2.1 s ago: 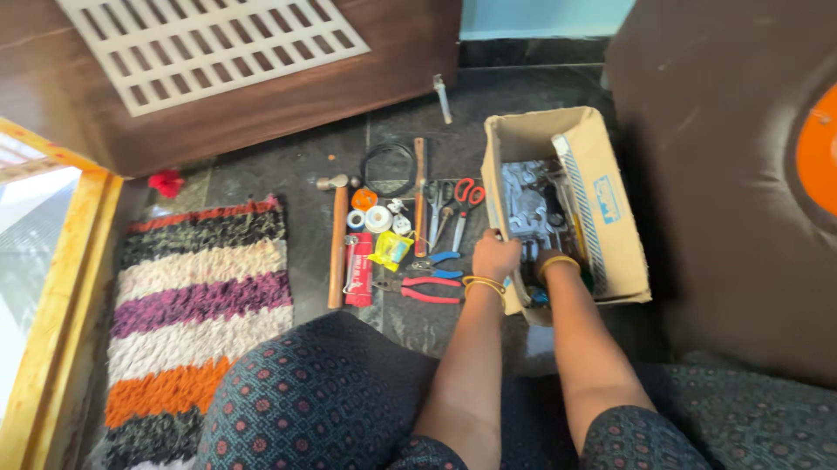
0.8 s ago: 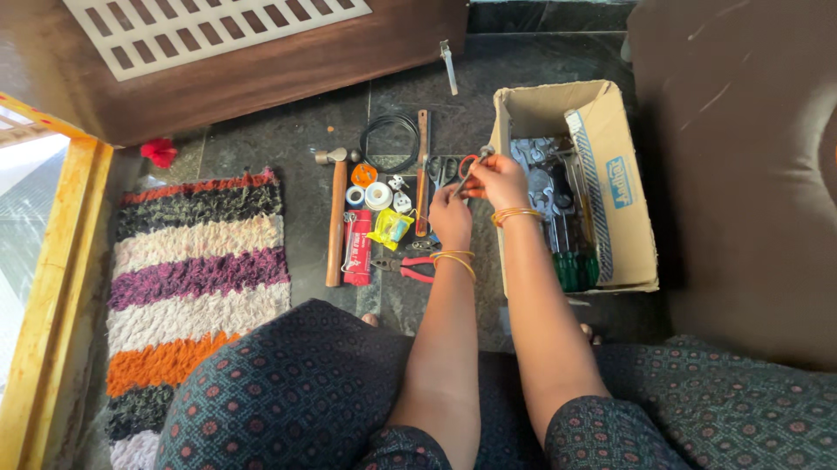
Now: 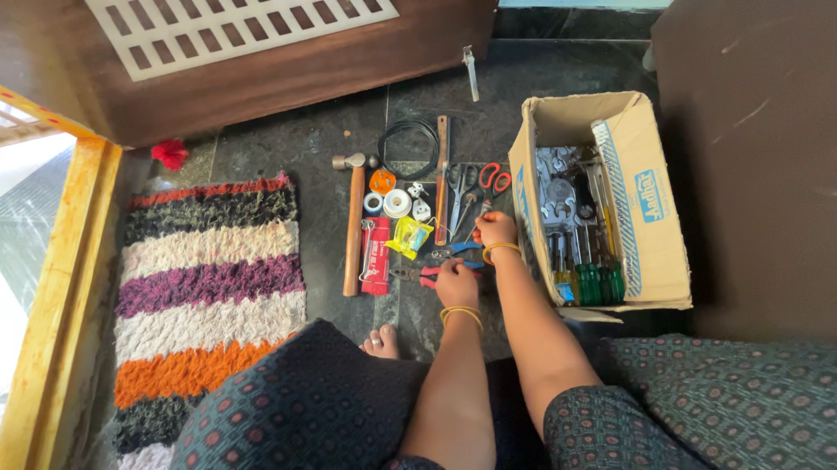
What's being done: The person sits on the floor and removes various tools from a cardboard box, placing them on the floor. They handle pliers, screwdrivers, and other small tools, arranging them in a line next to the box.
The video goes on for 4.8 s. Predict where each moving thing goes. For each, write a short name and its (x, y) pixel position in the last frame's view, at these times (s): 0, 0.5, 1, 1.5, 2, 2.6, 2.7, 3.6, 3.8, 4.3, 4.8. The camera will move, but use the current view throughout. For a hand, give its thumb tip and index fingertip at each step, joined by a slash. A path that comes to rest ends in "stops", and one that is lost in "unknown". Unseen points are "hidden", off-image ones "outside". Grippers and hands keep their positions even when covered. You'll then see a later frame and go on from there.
yellow and blue packet: (565, 287) (565, 287) (565, 287) (565, 287) (565, 288) (565, 289) (565, 289) (507, 176) (481, 187) (429, 230) (392, 256)
left hand: (458, 266)/(460, 262) (453, 250)/(456, 246) (502, 207)/(498, 205) (542, 225)/(519, 196) (533, 221)/(516, 199) (535, 222)/(515, 202) (536, 222)/(517, 201) (500, 189)/(500, 194) (480, 197)/(479, 201) (426, 241)/(431, 242) (392, 270)/(391, 273)
right hand: (475, 216)/(478, 218) (475, 212)/(476, 211) (531, 163)/(525, 162) (563, 272)/(567, 277) (545, 286)/(552, 289) (553, 286)/(555, 279) (555, 284)/(562, 272) (516, 171)/(513, 165) (484, 186)/(487, 178) (437, 229)/(443, 223) (400, 255)/(404, 244)

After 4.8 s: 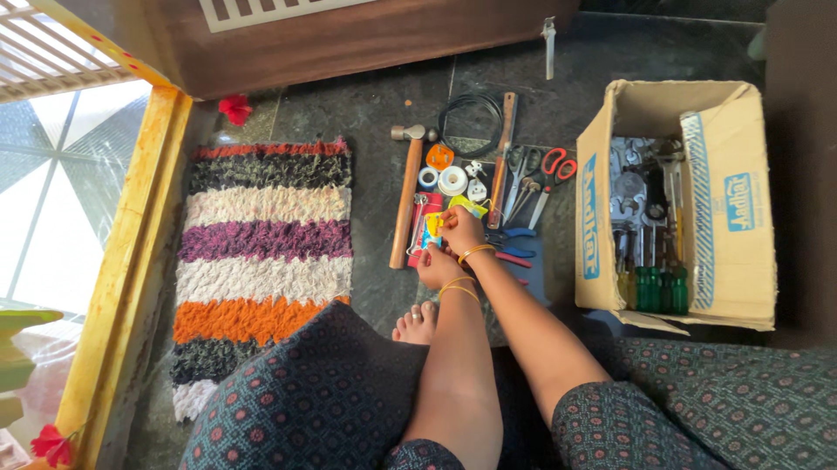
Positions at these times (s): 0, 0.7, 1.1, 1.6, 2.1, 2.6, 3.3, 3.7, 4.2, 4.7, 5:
cardboard box: (675, 205) (675, 205) (675, 205) (699, 188) (696, 195) (695, 198) (693, 204) (687, 208) (668, 209) stops
small thin metal tool: hidden hidden hidden hidden hidden hidden hidden (648, 146) (625, 133) (504, 195) (466, 218)
left hand: (430, 244)/(429, 246) (428, 249)/(441, 244) (489, 186)/(495, 183) (612, 223)/(578, 194) (600, 204)/(586, 184) (604, 198)/(590, 180) (607, 197)/(598, 179) (604, 197)/(596, 182) (570, 158)/(574, 150) (516, 198)/(510, 193) (475, 226)/(463, 221)
right hand: (439, 230)/(445, 219) (439, 220)/(439, 214) (534, 144)/(531, 139) (617, 218)/(616, 219) (615, 200)/(631, 186) (620, 178)/(641, 152) (644, 162)/(647, 151) (643, 164)/(642, 150) (625, 157)/(611, 146) (516, 188)/(511, 183) (474, 207)/(469, 201)

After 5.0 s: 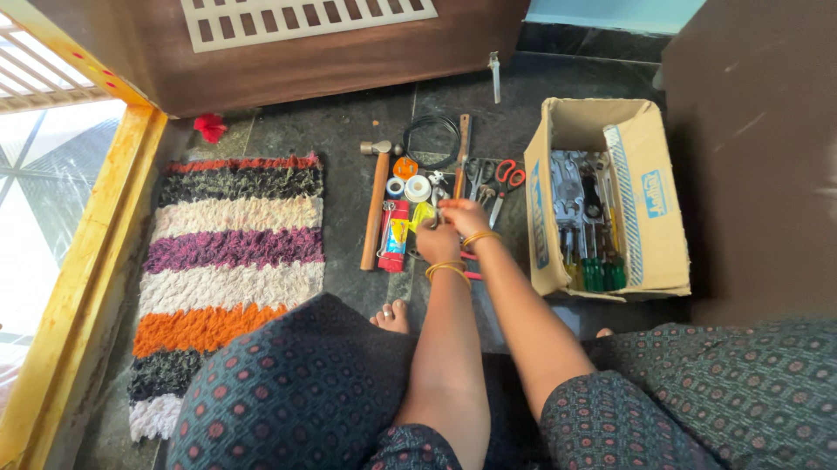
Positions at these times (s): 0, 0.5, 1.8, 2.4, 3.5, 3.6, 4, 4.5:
small thin metal tool: (435, 215) (388, 232) stops
left hand: (445, 223)/(433, 220) (388, 245)/(383, 240) (550, 214)/(529, 195) (537, 207)/(522, 203) (551, 216)/(529, 209) stops
right hand: (443, 208)/(438, 203) (393, 237)/(389, 224) (590, 195)/(592, 198) (560, 239)/(563, 245) (570, 225)/(604, 221) (570, 228)/(611, 219) (574, 235)/(612, 231) (561, 232)/(614, 228)

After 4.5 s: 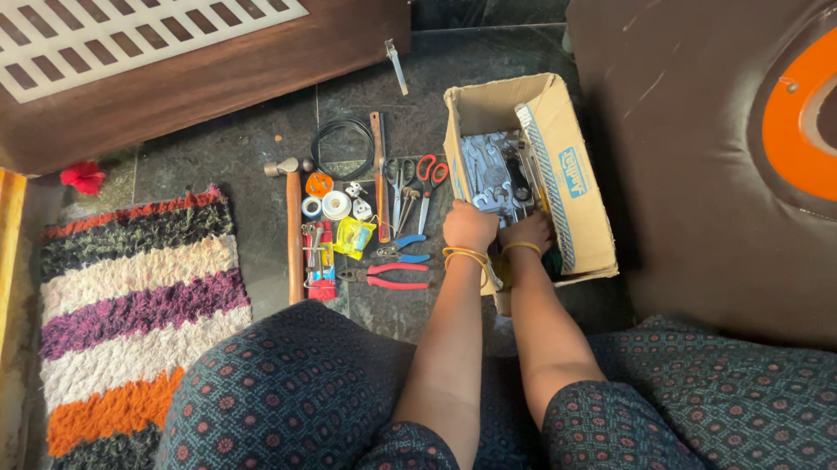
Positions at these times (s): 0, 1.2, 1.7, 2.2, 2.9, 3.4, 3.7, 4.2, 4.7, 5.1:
cardboard box: (530, 181) (533, 181) (530, 178) (541, 177) stops
long green screwdriver with yellow shaft: hidden hidden (537, 192) (534, 186) (529, 107) (433, 213) (444, 231) stops
left hand: (484, 216)/(461, 209) (490, 221)/(468, 211) (480, 217)/(465, 205) (493, 214)/(474, 201) (466, 180)/(478, 196) (434, 241)/(432, 236) (457, 267)/(446, 258) (434, 248)/(433, 256) (497, 188)/(472, 171) (490, 200)/(465, 172)
right hand: (496, 223)/(545, 211) (521, 218)/(533, 215) (517, 221)/(533, 219) (514, 209)/(529, 209) (515, 132)/(518, 121) (431, 217)/(431, 217) (448, 242)/(443, 240) (426, 241)/(440, 237) (534, 191)/(545, 204) (534, 221)/(544, 219)

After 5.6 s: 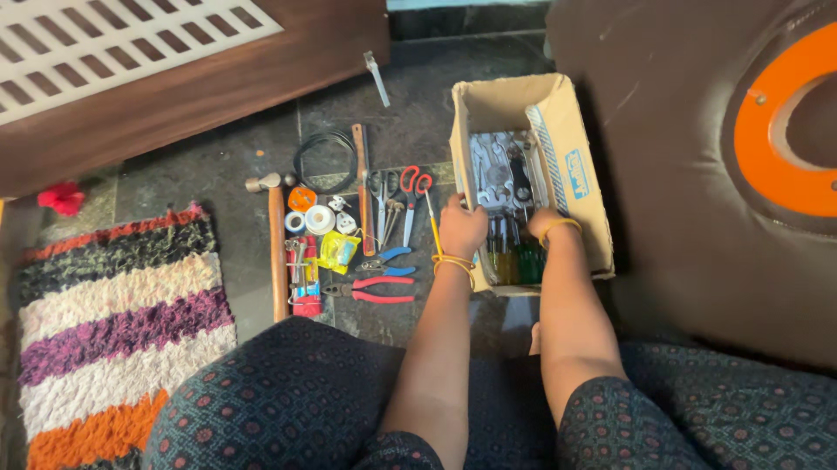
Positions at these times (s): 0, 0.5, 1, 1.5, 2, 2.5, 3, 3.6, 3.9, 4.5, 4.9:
dark green screwdriver: hidden (525, 186) (466, 173) (430, 251) (434, 256) (436, 260) stops
green-handled screwdriver: hidden hidden hidden (531, 256) (531, 256) (531, 256) (535, 256) (540, 256) (536, 250) (505, 165) (430, 247)
left hand: (483, 205)/(461, 194) (425, 200)/(427, 201) (441, 193)/(440, 186) (444, 271)/(436, 269) (448, 261)/(445, 258) (441, 224)/(436, 225) (478, 200)/(460, 182) (481, 202)/(463, 187) (468, 197)/(459, 198) (418, 196)/(420, 194) (432, 253)/(430, 254)
right hand: (528, 226)/(534, 224) (511, 217)/(522, 207) (475, 159)/(478, 156) (432, 249)/(434, 249) (417, 233)/(430, 234) (533, 194)/(531, 201) (538, 247)/(542, 254) (534, 253)/(539, 253) (522, 247)/(529, 252) (496, 169)/(500, 173) (427, 248)/(436, 243)

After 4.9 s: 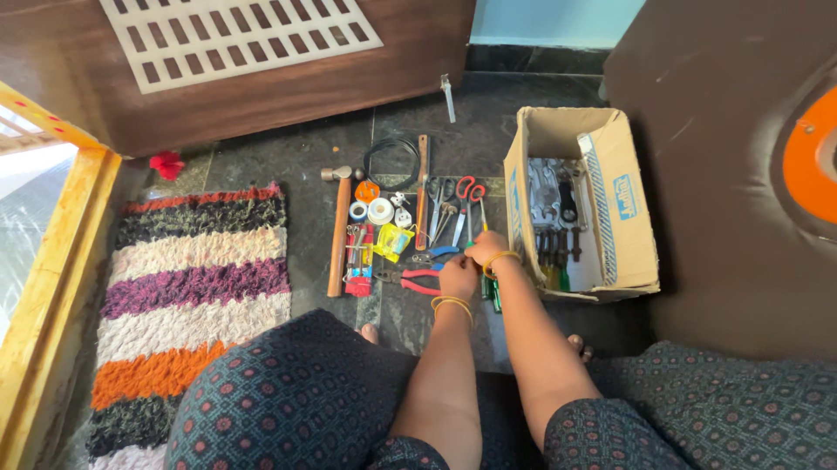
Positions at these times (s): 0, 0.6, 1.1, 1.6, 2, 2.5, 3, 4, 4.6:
green-handled screwdriver: (562, 268) (562, 268) (562, 268) (562, 268) (561, 270) (566, 266) (498, 186) (462, 249) (461, 245)
left hand: (471, 254)/(468, 257) (482, 274)/(469, 270) (494, 206)/(490, 209) (521, 206)/(504, 187) (523, 209)/(506, 192) (510, 214)/(502, 214) (465, 202)/(468, 201) (466, 250)/(465, 250) (522, 203)/(502, 188)
right hand: (466, 250)/(475, 247) (469, 250)/(477, 249) (554, 193)/(553, 204) (554, 273)/(562, 279) (550, 276)/(560, 280) (560, 262)/(567, 267) (502, 191)/(503, 197) (465, 227)/(470, 235) (560, 271)/(567, 278)

